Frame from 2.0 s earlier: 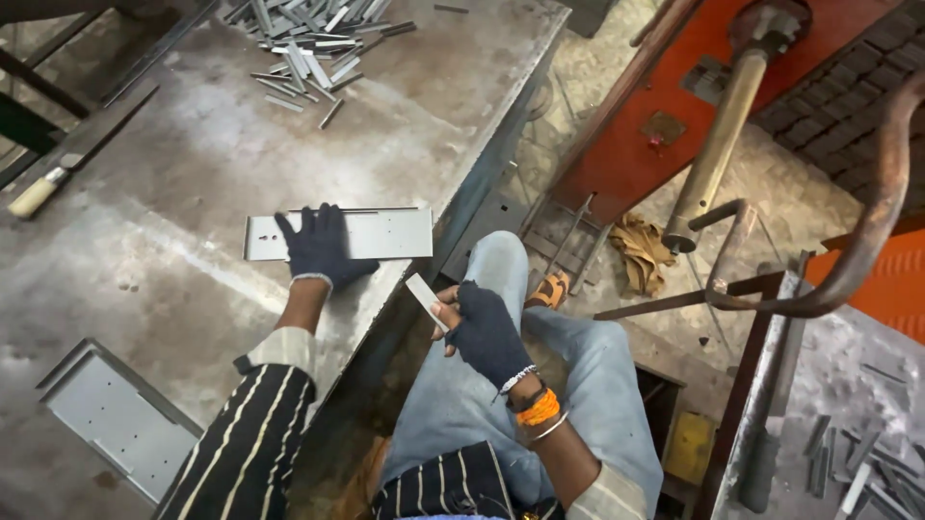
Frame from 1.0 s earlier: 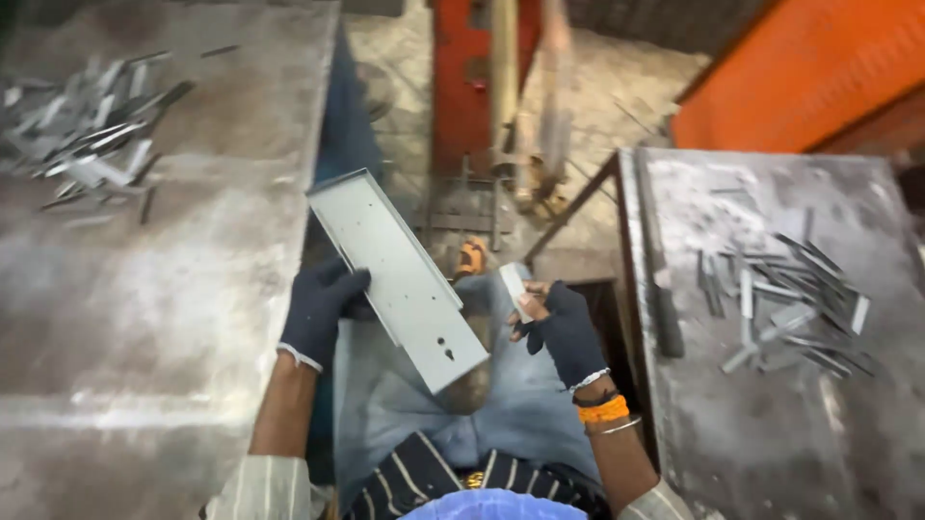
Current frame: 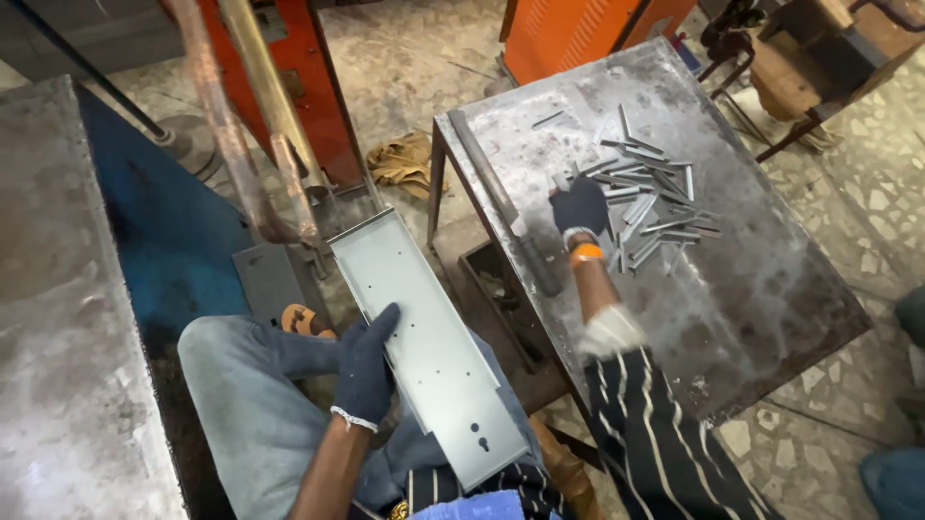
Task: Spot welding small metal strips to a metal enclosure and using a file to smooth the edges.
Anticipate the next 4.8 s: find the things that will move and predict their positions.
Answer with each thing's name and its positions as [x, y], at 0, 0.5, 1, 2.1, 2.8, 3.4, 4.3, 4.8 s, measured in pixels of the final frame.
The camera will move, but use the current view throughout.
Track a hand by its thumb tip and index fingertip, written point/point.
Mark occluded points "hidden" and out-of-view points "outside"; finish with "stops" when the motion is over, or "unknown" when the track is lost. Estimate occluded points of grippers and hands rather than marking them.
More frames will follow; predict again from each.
grey metal enclosure panel: [426, 347] [411, 324] [404, 337] [443, 333] [277, 335] [276, 338] [277, 332] [249, 275]
small flat metal piece: [562, 183] [412, 331] [404, 358] hidden hidden hidden hidden hidden
thin metal strip: hidden hidden [398, 325] [488, 279] [327, 262] [321, 263] [319, 264] [314, 238]
left hand: [390, 314]/[400, 304] [393, 316]/[401, 306] [393, 329]/[405, 320] [448, 325]/[430, 281] [277, 315]/[256, 279] [273, 315]/[255, 280] [273, 304]/[259, 268] [243, 246]/[225, 202]
right hand: [550, 190]/[569, 183] [408, 334]/[420, 324] [410, 336]/[410, 324] [496, 317]/[489, 271] [336, 295]/[354, 297] [326, 296]/[341, 294] [326, 290]/[343, 285] [327, 287]/[340, 275]

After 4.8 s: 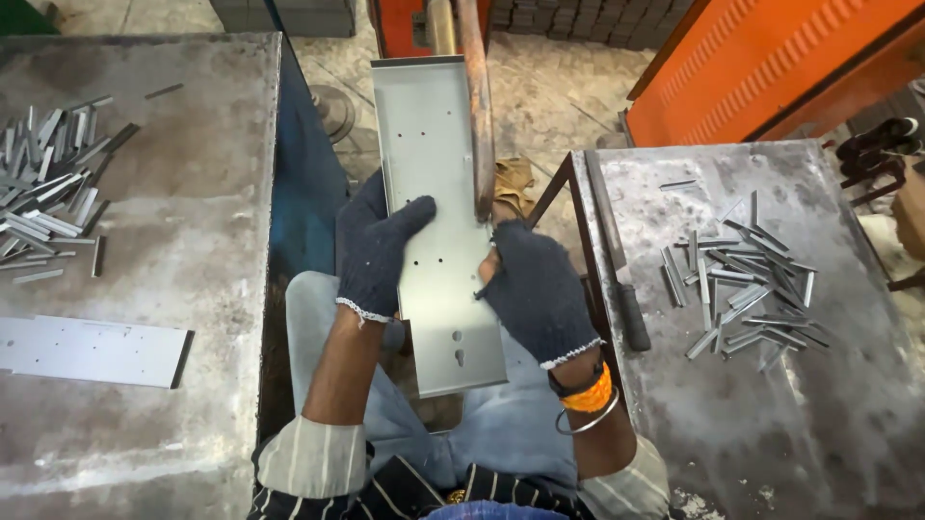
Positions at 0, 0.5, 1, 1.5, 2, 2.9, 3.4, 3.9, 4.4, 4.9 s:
grey metal enclosure panel: [439, 231] [442, 277] [326, 332] outside outside outside hidden hidden hidden hidden
grey metal enclosure panel: [90, 351] [90, 351] [90, 351] [90, 351] [90, 351] [236, 367] [273, 315] [500, 336] [514, 331] [513, 323]
small flat metal piece: hidden hidden hidden [155, 515] [188, 457] [272, 338] [364, 305] hidden hidden hidden
thin metal strip: [488, 217] [487, 259] hidden hidden hidden hidden hidden hidden hidden hidden
left hand: [428, 206]/[420, 166] [430, 252]/[422, 214] [313, 319]/[293, 288] outside [159, 487]/[125, 491] [283, 348]/[217, 340] [263, 315]/[248, 295] [485, 300]/[482, 291] [496, 301]/[492, 288] [495, 296]/[489, 284]
right hand: [486, 262]/[499, 255] [487, 312]/[492, 293] [362, 315]/[378, 304] outside/[174, 512] [198, 466]/[207, 458] [272, 340]/[278, 342] [368, 312]/[368, 308] [594, 282]/[606, 285] [685, 273]/[695, 271] [682, 281]/[701, 292]

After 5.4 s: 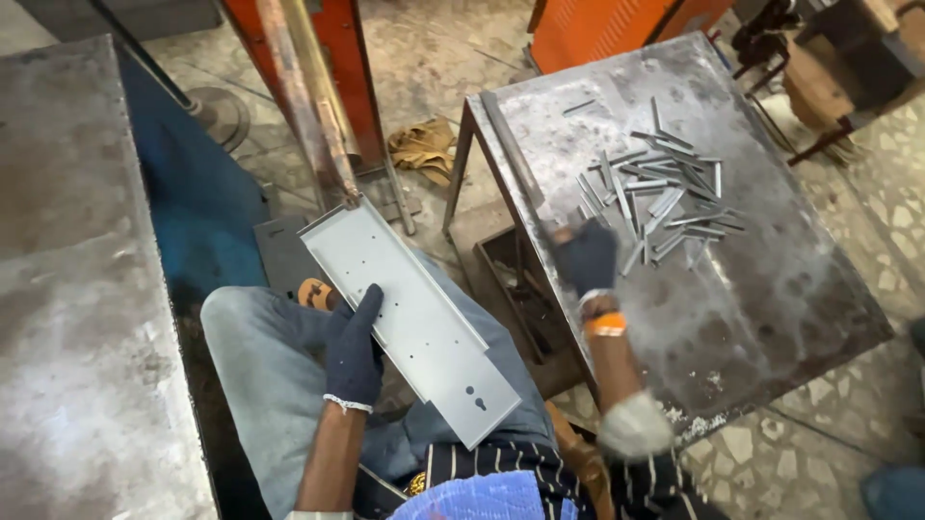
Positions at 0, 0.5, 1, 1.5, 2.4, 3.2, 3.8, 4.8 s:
grey metal enclosure panel: [409, 321] [342, 338] [316, 352] [291, 366] [279, 317] [287, 311] [257, 241] [143, 390]
small flat metal piece: hidden [389, 312] [350, 319] hidden hidden hidden hidden hidden
thin metal strip: hidden hidden hidden [369, 288] [363, 233] [369, 233] [347, 213] hidden
left hand: [373, 295]/[379, 283] [358, 318]/[366, 304] [352, 325]/[354, 313] [338, 328]/[335, 311] [312, 274]/[303, 245] [318, 271]/[314, 245] [277, 198]/[279, 173] [206, 337]/[185, 310]
right hand: [559, 229]/[574, 238] [376, 332]/[393, 311] [363, 340]/[355, 313] [385, 319]/[373, 282] [366, 268]/[384, 268] [370, 267]/[391, 267] [357, 258]/[372, 250] [250, 311]/[284, 318]

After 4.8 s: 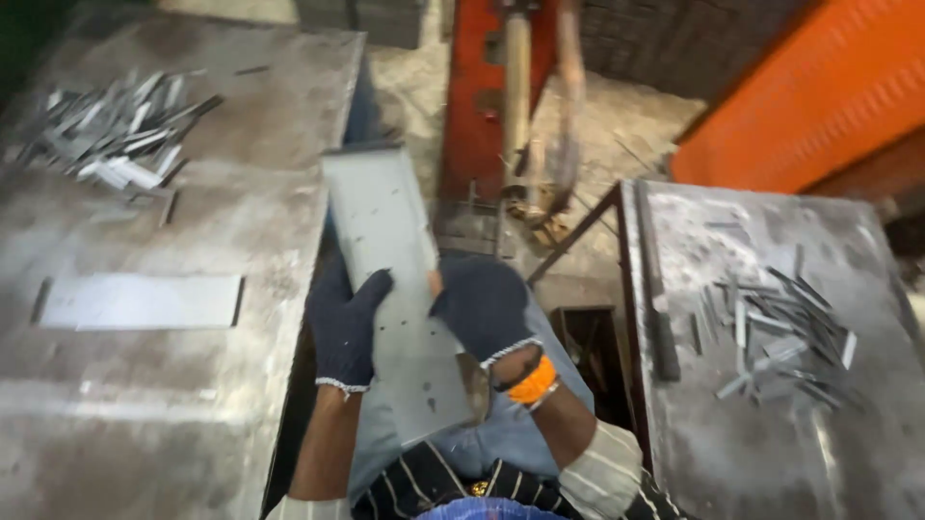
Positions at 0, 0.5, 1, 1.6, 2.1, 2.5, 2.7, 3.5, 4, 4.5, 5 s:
grey metal enclosure panel: [396, 293] outside outside outside outside outside outside hidden hidden hidden hidden
grey metal enclosure panel: [139, 300] [139, 300] [139, 300] [157, 301] [249, 296] [222, 432] [201, 416] [489, 332] [610, 351] [593, 324] [555, 321]
small flat metal piece: hidden [268, 408] [301, 400] [345, 347] [355, 340] [344, 347] [339, 350] [533, 295] [559, 308] [586, 321] [565, 304]
left hand: [387, 275]/[374, 248] outside [264, 348]/[215, 334] [302, 308]/[257, 290] [325, 301]/[279, 252] [287, 376]/[222, 390] [270, 369]/[200, 385] [471, 294]/[475, 286] [566, 313]/[567, 301] [554, 312]/[556, 306] [532, 321]/[533, 309]
right hand: [432, 269]/[449, 286] [281, 417]/[294, 403] [308, 404]/[322, 401] [348, 353]/[361, 354] [360, 343]/[372, 345] [350, 352]/[362, 353] [344, 358]/[356, 359] [536, 301]/[530, 303] [710, 322]/[722, 329] [587, 328]/[600, 327] [573, 311]/[576, 308]

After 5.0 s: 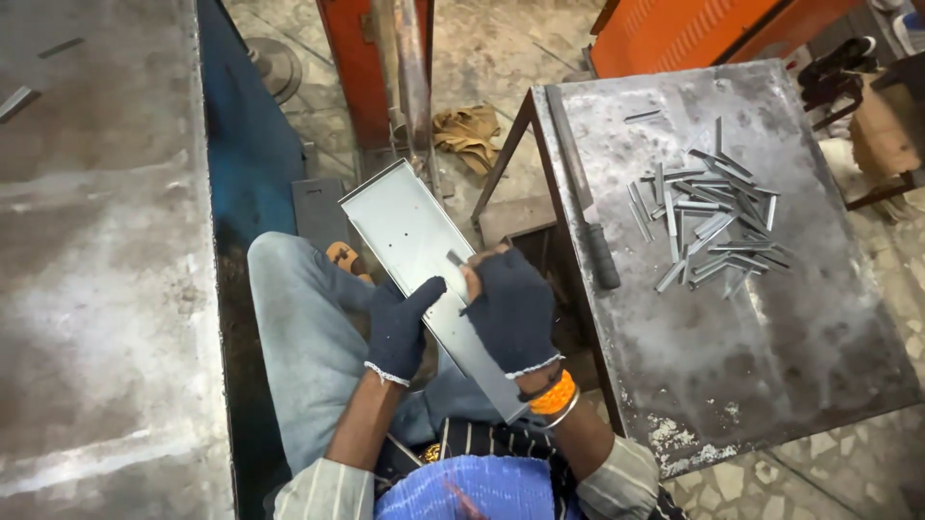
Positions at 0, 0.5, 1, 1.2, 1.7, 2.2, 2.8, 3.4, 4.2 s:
grey metal enclosure panel: [437, 289] [395, 293] [365, 284] [369, 281] [379, 262] [396, 254] [388, 263] [364, 179] [377, 177]
small flat metal piece: [458, 261] [435, 255] hidden hidden hidden hidden hidden hidden hidden
thin metal strip: hidden hidden [408, 244] [412, 241] [428, 214] [437, 191] [431, 196] [426, 165] [436, 171]
left hand: [436, 285]/[438, 270] [398, 293]/[391, 278] [368, 286]/[365, 272] [373, 285]/[370, 269] [390, 263]/[374, 236] [388, 232]/[380, 200] [382, 236]/[374, 204] [364, 196]/[343, 133] [370, 196]/[355, 143]
right hand: [467, 268]/[471, 263] [439, 271]/[438, 247] [410, 269]/[409, 233] [416, 267]/[414, 229] [430, 239]/[434, 217] [431, 209]/[455, 221] [423, 218]/[445, 231] [428, 207]/[442, 193] [429, 223]/[445, 214]

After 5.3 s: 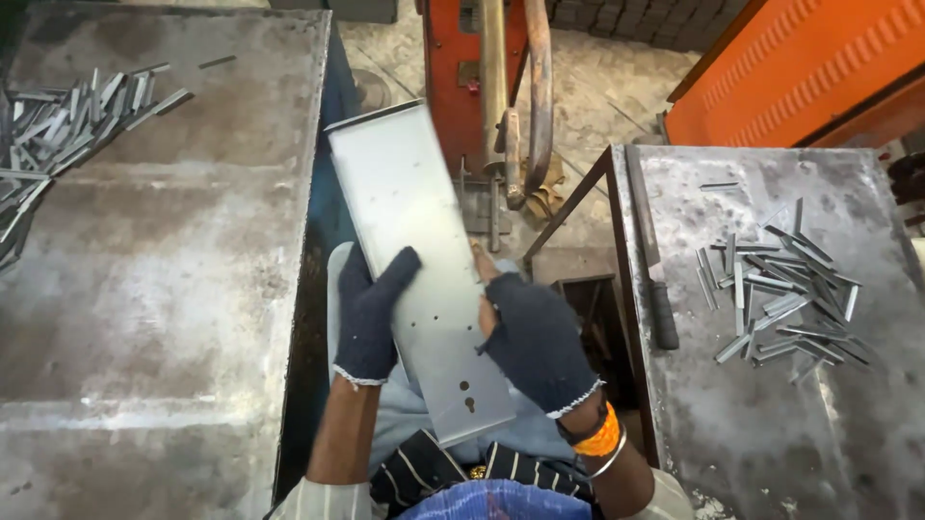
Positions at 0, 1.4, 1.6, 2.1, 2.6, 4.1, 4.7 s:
grey metal enclosure panel: [421, 272] [368, 308] [362, 305] [307, 307] [233, 424] outside hidden
grey metal enclosure panel: hidden hidden hidden hidden [138, 308] [236, 313] [276, 346]
small flat metal piece: hidden [379, 321] [379, 389] [412, 298] [362, 337] [328, 305] [376, 292]
left hand: [412, 260]/[403, 232] [342, 275]/[357, 272] [346, 271]/[366, 270] [317, 282]/[311, 258] [234, 414]/[227, 410] [307, 308]/[244, 271] [297, 328]/[257, 294]
right hand: [489, 303]/[484, 263] [392, 330]/[358, 246] [393, 374]/[341, 314] [383, 306]/[401, 293] [338, 371]/[368, 360] [322, 320]/[328, 318] [368, 306]/[372, 307]

